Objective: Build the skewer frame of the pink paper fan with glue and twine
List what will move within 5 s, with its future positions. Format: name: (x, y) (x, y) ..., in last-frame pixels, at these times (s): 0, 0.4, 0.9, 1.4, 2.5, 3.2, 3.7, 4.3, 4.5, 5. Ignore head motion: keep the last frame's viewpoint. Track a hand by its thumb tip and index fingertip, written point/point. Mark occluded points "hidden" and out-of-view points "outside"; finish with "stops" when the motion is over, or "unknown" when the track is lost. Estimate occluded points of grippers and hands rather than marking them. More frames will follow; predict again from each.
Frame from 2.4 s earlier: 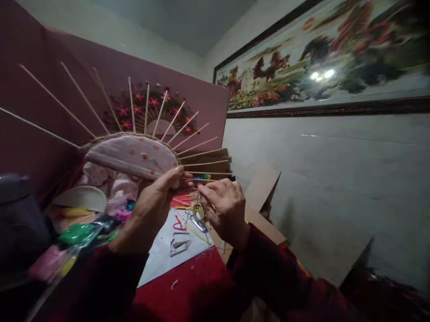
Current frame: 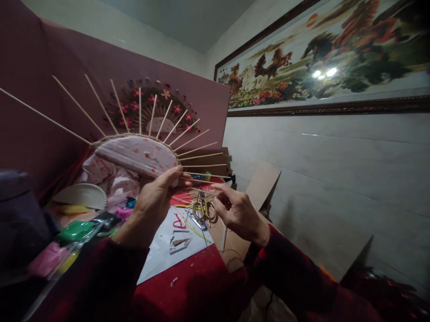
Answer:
pink semicircular fan with skewer spokes: (136, 156) (142, 158) (126, 151) (122, 156) (140, 163) (137, 161) (138, 162) (138, 162) (140, 163) (136, 162)
left hand: (183, 168)/(183, 170) (187, 171)/(188, 174) (178, 167)/(179, 169) (166, 163)/(168, 161) (179, 170)/(182, 168) (183, 168)/(184, 168) (180, 170)/(181, 168) stops
right hand: (216, 200)/(210, 188) (202, 197)/(201, 194) (217, 200)/(215, 203) (291, 185)/(289, 184) (222, 191)/(211, 183) (208, 188)/(205, 191) (203, 188)/(199, 186) (204, 189)/(203, 189) (204, 192)/(203, 195) (217, 185)/(214, 186)

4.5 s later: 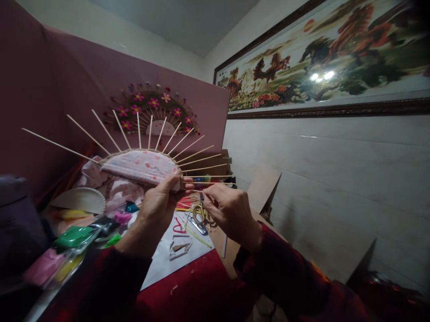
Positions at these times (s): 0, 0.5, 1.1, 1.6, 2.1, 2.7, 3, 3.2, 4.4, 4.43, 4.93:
pink semicircular fan with skewer spokes: (141, 167) (138, 167) (136, 166) (146, 169) (140, 166) (144, 167) (146, 168) (145, 167) (143, 170) (141, 170) (157, 187)
left hand: (182, 174)/(184, 173) (179, 173)/(181, 172) (175, 172)/(178, 170) (187, 177)/(189, 174) (185, 172)/(185, 174) (186, 174)/(188, 173) (187, 175)/(188, 176) (187, 175)/(188, 175) (183, 175)/(184, 175) (182, 176)/(184, 174) (186, 184)/(187, 186)
right hand: (206, 196)/(205, 200) (220, 189)/(216, 190) (291, 224)/(275, 220) (222, 197)/(213, 192) (209, 194)/(202, 198) (211, 195)/(204, 198) (212, 194)/(205, 198) (208, 193)/(204, 198) (223, 181)/(217, 183) (227, 182)/(220, 186) (201, 195)/(199, 197)

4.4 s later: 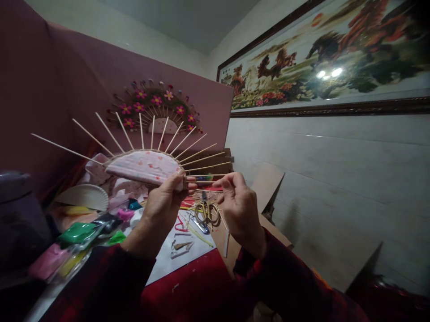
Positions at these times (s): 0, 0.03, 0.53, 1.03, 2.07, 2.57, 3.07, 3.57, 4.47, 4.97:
pink semicircular fan with skewer spokes: (145, 167) (144, 167) (159, 186) (168, 216) (183, 196) (169, 210) (179, 204) (172, 208) (166, 234) (163, 237)
tan jute twine ball: hidden hidden hidden hidden (173, 217) (169, 220) (165, 223) hidden hidden (161, 217)
left hand: (186, 174)/(187, 173) (185, 174)/(186, 173) (188, 182)/(190, 184) (167, 218)/(166, 216) (176, 225)/(171, 210) (176, 232)/(177, 225) (168, 227)/(167, 217) (180, 233)/(178, 238) (180, 237)/(185, 229) (180, 237)/(184, 229)
right hand: (227, 180)/(220, 182) (230, 181)/(223, 185) (203, 194)/(201, 195) (193, 210)/(193, 214) (204, 201)/(206, 201) (193, 208)/(197, 209) (200, 206)/(202, 206) (195, 206)/(199, 209) (189, 229)/(187, 230) (193, 216)/(190, 228)

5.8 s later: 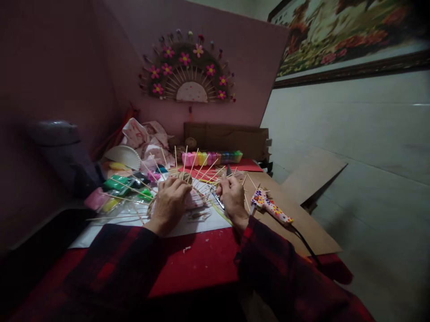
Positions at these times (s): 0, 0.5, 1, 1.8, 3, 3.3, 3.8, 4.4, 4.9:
left hand: (188, 191)/(191, 191) (191, 207)/(194, 189) (188, 203)/(193, 188) (182, 207)/(197, 187) (182, 208)/(197, 186) (182, 207)/(196, 189) (190, 194)/(188, 176) (179, 186)/(182, 190) (182, 188)/(185, 194)
right hand: (223, 176)/(219, 185) (206, 196)/(204, 196) (204, 201)/(200, 202) (204, 197)/(202, 200) (199, 193)/(204, 195) (197, 191)/(204, 194) (200, 190)/(206, 191) (201, 189)/(201, 192) (203, 189)/(199, 190)

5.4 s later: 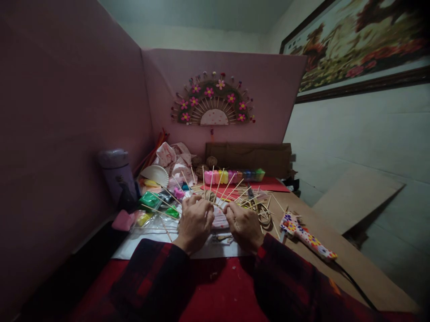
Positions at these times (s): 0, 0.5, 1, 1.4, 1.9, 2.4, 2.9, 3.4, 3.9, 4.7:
jute twine ball with loose end: (212, 162) (212, 162) (212, 162) (212, 162) (212, 162) (208, 156) (233, 123) (244, 180) (235, 190) (258, 181)
left hand: (211, 208)/(213, 214) (213, 206)/(212, 214) (209, 205)/(211, 211) (228, 209)/(224, 216) (229, 216)/(236, 213) (232, 216)/(231, 215) (240, 260)/(242, 232) (223, 225)/(229, 226) (203, 192)/(210, 191) (221, 202)/(223, 208)
right hand: (228, 208)/(224, 212) (222, 213)/(219, 213) (223, 214)/(219, 216) (229, 181)/(231, 191) (217, 157)/(213, 153) (210, 161)/(206, 154) (235, 124)/(234, 114) (257, 178)/(241, 171) (246, 190)/(238, 179) (259, 182)/(266, 171)

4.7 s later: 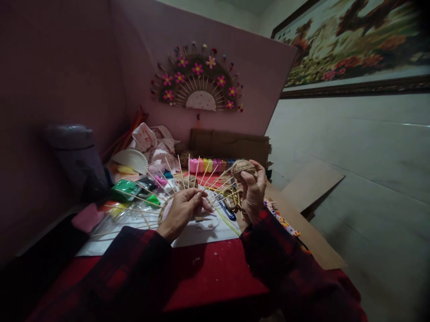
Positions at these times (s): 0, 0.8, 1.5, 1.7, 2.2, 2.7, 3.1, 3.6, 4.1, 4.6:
jute twine ball with loose end: (243, 172) (245, 168) (237, 172) (234, 174) (224, 179) stops
left hand: (207, 192)/(208, 197) (206, 201)/(212, 198) (211, 202)/(213, 207) (203, 197)/(207, 196) (201, 195)/(202, 195) (199, 193)/(201, 198) (197, 190)/(199, 194) (176, 179)/(180, 184) (203, 191)/(203, 193) (198, 189)/(196, 198)
right hand: (244, 173)/(251, 162) (240, 169)/(247, 160) (245, 170)/(242, 169) (241, 178)/(233, 166) (205, 194)/(204, 200) (204, 194)/(205, 205) (203, 191)/(203, 201) (208, 192)/(208, 202) (205, 193)/(203, 199) (204, 194)/(203, 197)

